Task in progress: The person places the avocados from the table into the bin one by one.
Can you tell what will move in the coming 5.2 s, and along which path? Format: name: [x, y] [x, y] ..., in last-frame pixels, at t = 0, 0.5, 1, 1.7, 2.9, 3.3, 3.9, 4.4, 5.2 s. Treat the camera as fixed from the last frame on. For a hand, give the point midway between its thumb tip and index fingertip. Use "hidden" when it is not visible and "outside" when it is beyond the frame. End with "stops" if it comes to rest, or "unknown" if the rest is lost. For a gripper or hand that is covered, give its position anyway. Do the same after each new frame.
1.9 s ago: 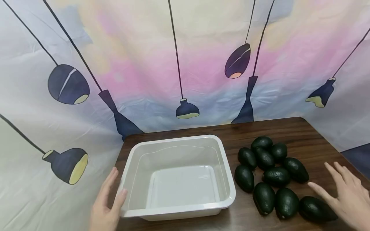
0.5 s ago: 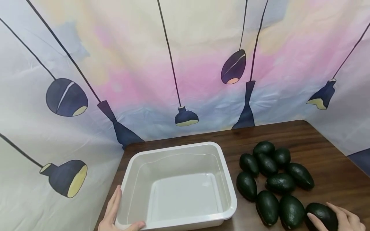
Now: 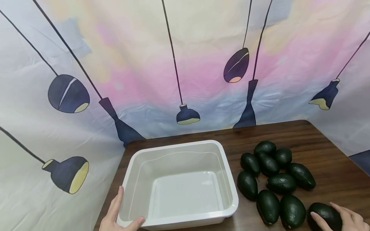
dark green avocado: [325, 217] [329, 211] [308, 188] [260, 177] [213, 189] [212, 191] [207, 195] [206, 204] [181, 207]
right hand: [322, 210] [327, 205] [306, 183] [259, 172] [212, 188] [210, 188] [206, 191] [205, 192] [238, 182]

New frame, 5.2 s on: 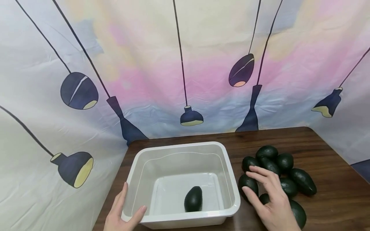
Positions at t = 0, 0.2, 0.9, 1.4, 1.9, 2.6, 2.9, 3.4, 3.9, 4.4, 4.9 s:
dark green avocado: [296, 214] [296, 214] [296, 214] [296, 214] [296, 214] [294, 217] [293, 216] [294, 216] [298, 214] [299, 210] [294, 202]
right hand: [241, 182] [256, 181] [292, 192] [289, 195] [286, 198] [289, 203] [287, 205] [288, 204] [289, 203] [290, 199] [285, 191]

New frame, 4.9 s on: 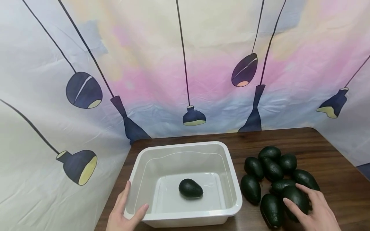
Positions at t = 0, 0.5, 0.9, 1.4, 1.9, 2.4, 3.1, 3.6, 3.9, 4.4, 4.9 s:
dark green avocado: [295, 202] [283, 187] [267, 181] [253, 176] [238, 179] [231, 179] [226, 179] [224, 181] [222, 182] [217, 204] [217, 204]
right hand: [288, 192] [276, 178] [262, 175] [245, 175] [228, 176] [221, 176] [216, 176] [213, 178] [211, 178] [216, 176] [225, 176]

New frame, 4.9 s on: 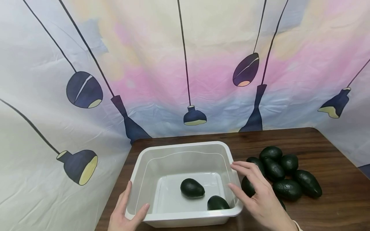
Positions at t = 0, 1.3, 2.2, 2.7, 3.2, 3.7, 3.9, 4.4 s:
dark green avocado: [275, 207] [275, 207] [274, 211] [273, 211] [275, 211] [278, 211] [278, 209] [280, 197]
right hand: [226, 177] [273, 191] [266, 200] [262, 203] [263, 203] [267, 201] [269, 200] [269, 187]

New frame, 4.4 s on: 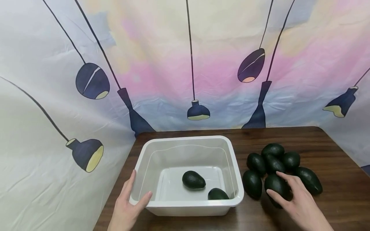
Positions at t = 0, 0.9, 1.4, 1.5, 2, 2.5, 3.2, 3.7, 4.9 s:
dark green avocado: [277, 190] [260, 163] [248, 163] [244, 164] [226, 172] [220, 178] [195, 178] stops
right hand: [269, 182] [252, 158] [242, 161] [237, 162] [219, 171] [213, 175] [222, 173] [246, 163] [319, 166]

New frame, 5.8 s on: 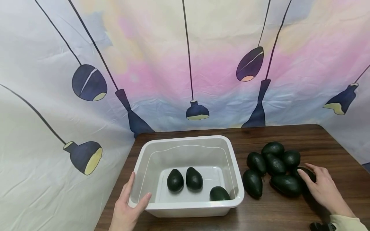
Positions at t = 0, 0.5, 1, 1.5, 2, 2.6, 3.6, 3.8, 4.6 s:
dark green avocado: [304, 179] [302, 179] [302, 179] [304, 172] [297, 159] [271, 150] [227, 169] [223, 173] [166, 198]
right hand: [300, 168] [295, 170] [295, 170] [297, 163] [290, 151] [262, 143] [216, 167] [211, 171] [214, 169]

